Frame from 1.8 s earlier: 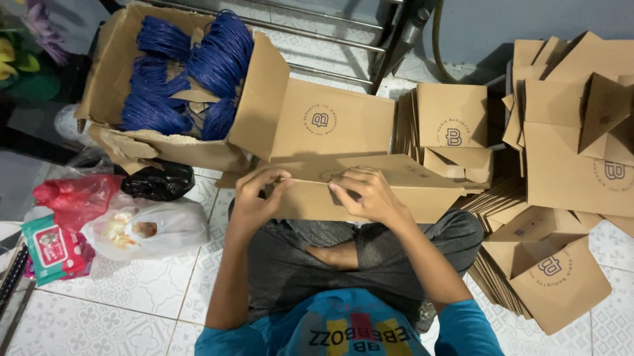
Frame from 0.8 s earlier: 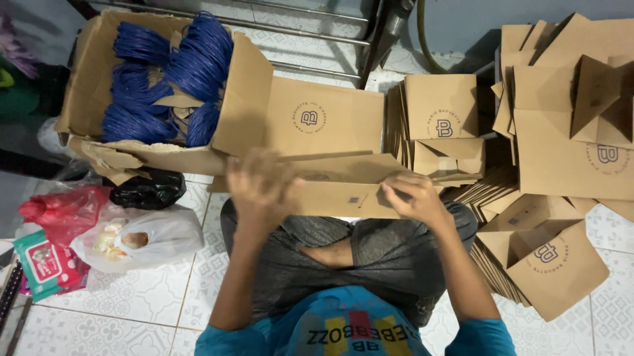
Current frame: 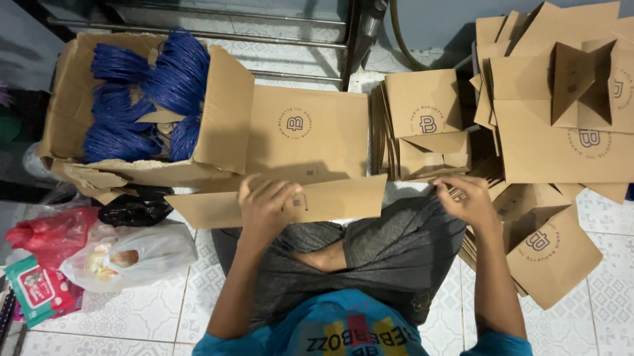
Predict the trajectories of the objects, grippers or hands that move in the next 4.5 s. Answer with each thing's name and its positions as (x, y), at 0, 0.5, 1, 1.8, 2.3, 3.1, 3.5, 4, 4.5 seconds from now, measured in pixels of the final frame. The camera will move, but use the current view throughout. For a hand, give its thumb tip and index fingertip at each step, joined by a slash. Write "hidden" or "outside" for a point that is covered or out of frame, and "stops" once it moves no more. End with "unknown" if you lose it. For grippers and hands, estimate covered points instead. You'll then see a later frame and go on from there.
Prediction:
brown paper bag with logo: (282, 202) (319, 179) (380, 101) (309, 163) (305, 178) (307, 184) (310, 182) (319, 161) (310, 166)
left hand: (294, 188)/(300, 186) (313, 190)/(305, 185) (292, 191)/(280, 194) (292, 205)/(285, 209) (307, 217)/(292, 219) (302, 225)/(289, 227) (271, 212)/(263, 220) (269, 171)/(261, 173) (264, 152)/(256, 147)
right hand: (432, 184)/(430, 181) (357, 178)/(353, 176) (390, 165)/(399, 167) (302, 217)/(311, 234) (293, 188)/(294, 172) (303, 139)/(304, 124) (303, 134)/(308, 125) (366, 153)/(373, 128) (274, 191)/(268, 172)

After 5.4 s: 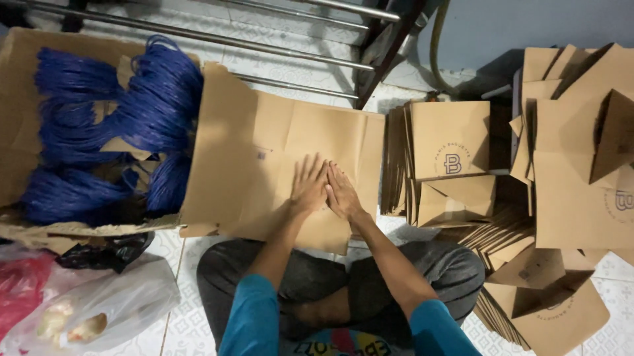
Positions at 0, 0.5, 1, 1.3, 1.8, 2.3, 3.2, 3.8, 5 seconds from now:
brown paper bag with logo: (302, 176) (300, 173) (300, 171) (301, 173) (302, 176) (301, 167) (297, 154) (297, 154) (341, 173)
left hand: (322, 182)/(325, 161) (334, 182)/(336, 165) (337, 182)/(337, 165) (336, 181)/(334, 160) (335, 180)/(331, 160) (306, 176)/(295, 158) (323, 183)/(313, 154) (328, 178)/(316, 149) (286, 185)/(264, 180)
right hand: (324, 186)/(326, 166) (330, 157)/(341, 136) (343, 133)/(359, 115) (330, 137)/(341, 119) (344, 176)/(356, 161) (352, 165)/(358, 157) (297, 150)/(292, 136) (345, 170)/(357, 156) (386, 211)/(388, 198)

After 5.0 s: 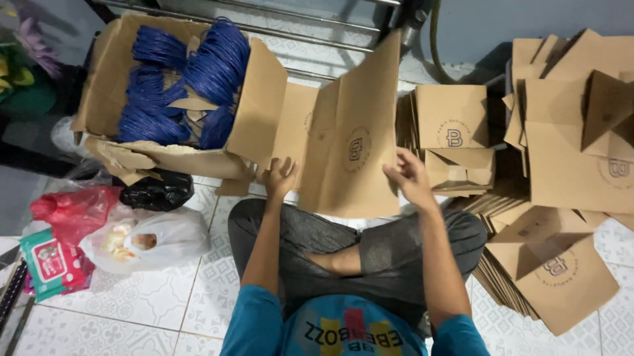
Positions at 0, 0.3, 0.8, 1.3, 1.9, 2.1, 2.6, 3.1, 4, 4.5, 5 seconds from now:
brown paper bag with logo: (347, 143) (387, 115) (417, 141) (376, 167) (367, 160) (364, 157) (376, 158) (371, 153) (349, 143) (339, 159) (342, 166)
left hand: (300, 160)/(281, 159) (290, 142)/(325, 139) (333, 169)/(329, 141) (324, 192)/(331, 181) (349, 190)/(352, 177) (343, 185)/(342, 164) (333, 160)/(320, 142) (330, 154)/(319, 149) (322, 122)/(322, 116) (348, 139)/(342, 131) (341, 151)/(342, 135)
right hand: (384, 168)/(385, 155) (448, 185)/(447, 187) (497, 165)/(504, 145) (443, 165)/(444, 149) (387, 177)/(413, 161) (383, 178)/(414, 162) (421, 167)/(434, 153) (425, 157)/(415, 164) (361, 175)/(367, 190) (323, 197)/(320, 204) (330, 146)/(330, 132)

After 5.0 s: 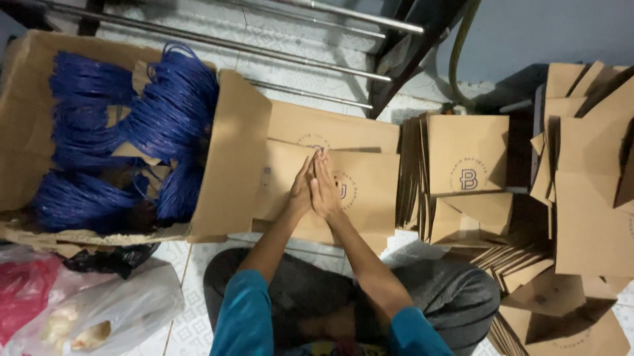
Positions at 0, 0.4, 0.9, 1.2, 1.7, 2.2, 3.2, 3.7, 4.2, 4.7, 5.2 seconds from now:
brown paper bag with logo: (327, 193) (323, 193) (318, 183) (320, 186) (312, 186) (313, 180) (370, 193) (375, 197) (380, 227) (378, 216) (384, 217)
left hand: (327, 172)/(327, 153) (300, 175)/(296, 153) (298, 180)/(296, 160) (318, 183)/(316, 161) (277, 169)/(259, 151) (328, 202)/(319, 188) (405, 236)/(408, 197) (389, 211)/(398, 184) (353, 248)/(374, 221) (360, 279)/(366, 258) (354, 279)/(355, 259)
right hand: (314, 176)/(314, 156) (334, 179)/(351, 160) (346, 177)/(360, 161) (327, 180)/(337, 159) (339, 173)/(357, 149) (334, 155)/(335, 147) (383, 224)/(391, 203) (390, 212)/(398, 178) (398, 263)/(409, 212) (404, 244)/(397, 222) (384, 268)/(388, 259)

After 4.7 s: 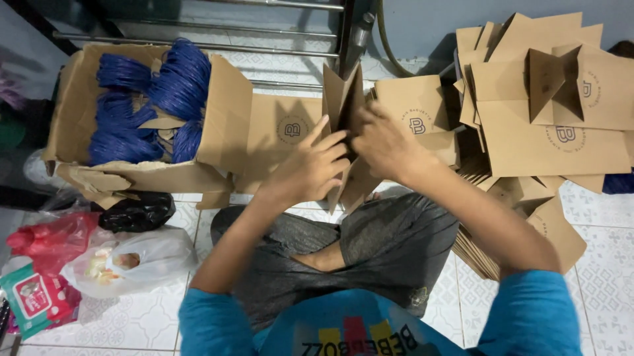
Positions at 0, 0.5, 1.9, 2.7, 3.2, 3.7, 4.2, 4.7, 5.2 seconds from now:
brown paper bag with logo: (349, 138) (354, 140) (346, 133) (334, 128) (347, 132) (339, 133) (338, 132) (328, 131) (373, 140)
left hand: (342, 186)/(343, 167) (337, 188)/(335, 173) (340, 190)/(333, 169) (337, 189)/(339, 184) (335, 162)/(334, 136) (330, 165)/(340, 160) (325, 167)/(333, 164) (321, 168)/(322, 164) (314, 159)/(315, 155)
right hand: (376, 164)/(367, 149) (363, 186)/(367, 182) (363, 189)/(367, 159) (370, 185)/(365, 178) (387, 171)/(378, 162) (344, 170)/(348, 159) (344, 170)/(343, 165) (358, 175)/(353, 167) (337, 182)/(336, 170)

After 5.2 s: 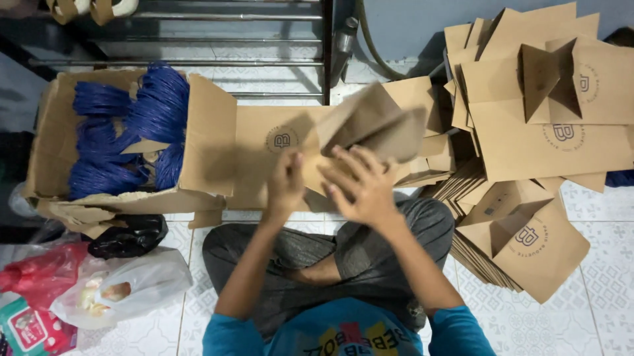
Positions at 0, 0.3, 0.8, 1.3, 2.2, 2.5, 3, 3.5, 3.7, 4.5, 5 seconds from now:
brown paper bag with logo: (362, 138) (338, 137) (351, 137) (351, 140) (349, 146) (331, 164) (338, 140) (336, 148) (332, 149) (331, 148) (328, 154)
left hand: (303, 162)/(304, 156) (281, 135)/(278, 130) (331, 178)/(330, 171) (332, 178)/(334, 183) (298, 149)/(301, 151) (281, 135)/(279, 122) (333, 179)/(324, 174) (317, 187)/(302, 176) (316, 184)/(296, 175) (318, 183)/(309, 156) (310, 199)/(316, 179)
right hand: (327, 184)/(325, 171) (356, 180)/(354, 164) (355, 179)/(356, 174) (339, 186)/(351, 188) (370, 182)/(385, 181) (367, 186)/(368, 174) (341, 182)/(339, 174) (343, 193)/(340, 190) (343, 200)/(341, 194) (365, 180)/(351, 158) (363, 188)/(362, 174)

